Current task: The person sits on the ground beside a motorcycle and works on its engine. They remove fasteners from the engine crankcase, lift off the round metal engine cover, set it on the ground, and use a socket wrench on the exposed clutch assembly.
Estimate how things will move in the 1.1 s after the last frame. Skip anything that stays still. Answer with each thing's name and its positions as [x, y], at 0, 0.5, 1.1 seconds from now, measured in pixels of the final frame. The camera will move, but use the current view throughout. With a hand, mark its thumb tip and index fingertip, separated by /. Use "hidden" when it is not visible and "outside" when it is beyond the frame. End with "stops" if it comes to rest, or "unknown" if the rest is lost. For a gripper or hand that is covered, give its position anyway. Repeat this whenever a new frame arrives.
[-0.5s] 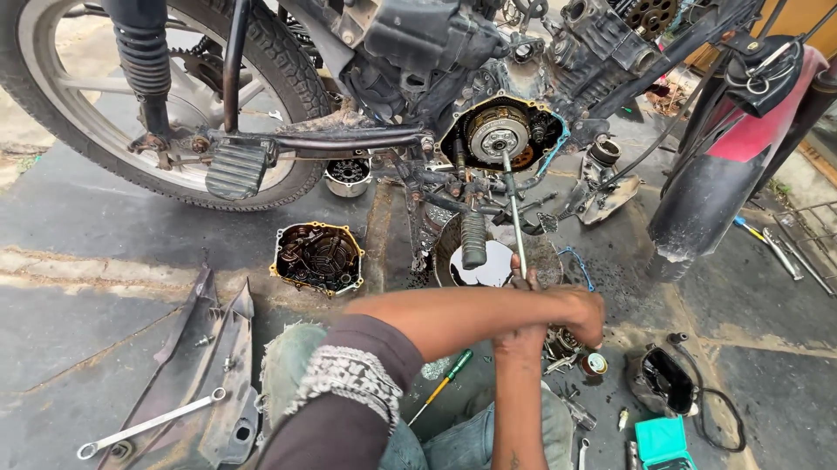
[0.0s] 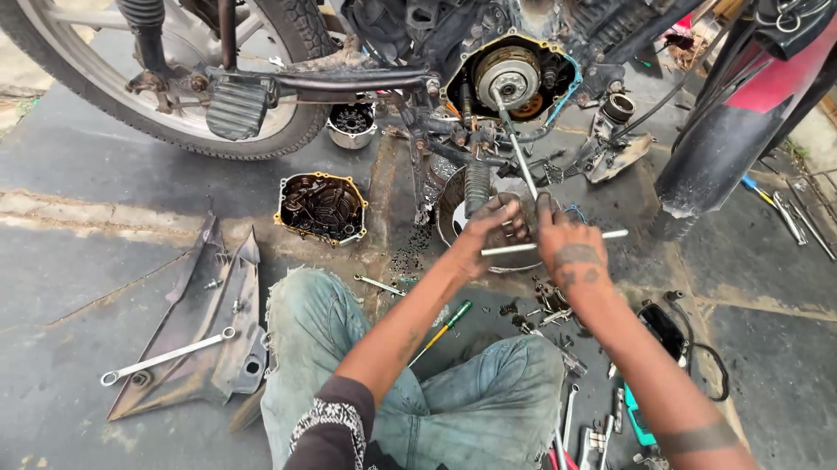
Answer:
T-handle socket wrench: [530, 180] [527, 171] [504, 132]
left hand: [517, 213]/[516, 210] [553, 225]/[541, 168] [494, 212]/[529, 179]
right hand: [553, 235]/[551, 195] [511, 218]/[533, 224] [538, 197]/[542, 194]

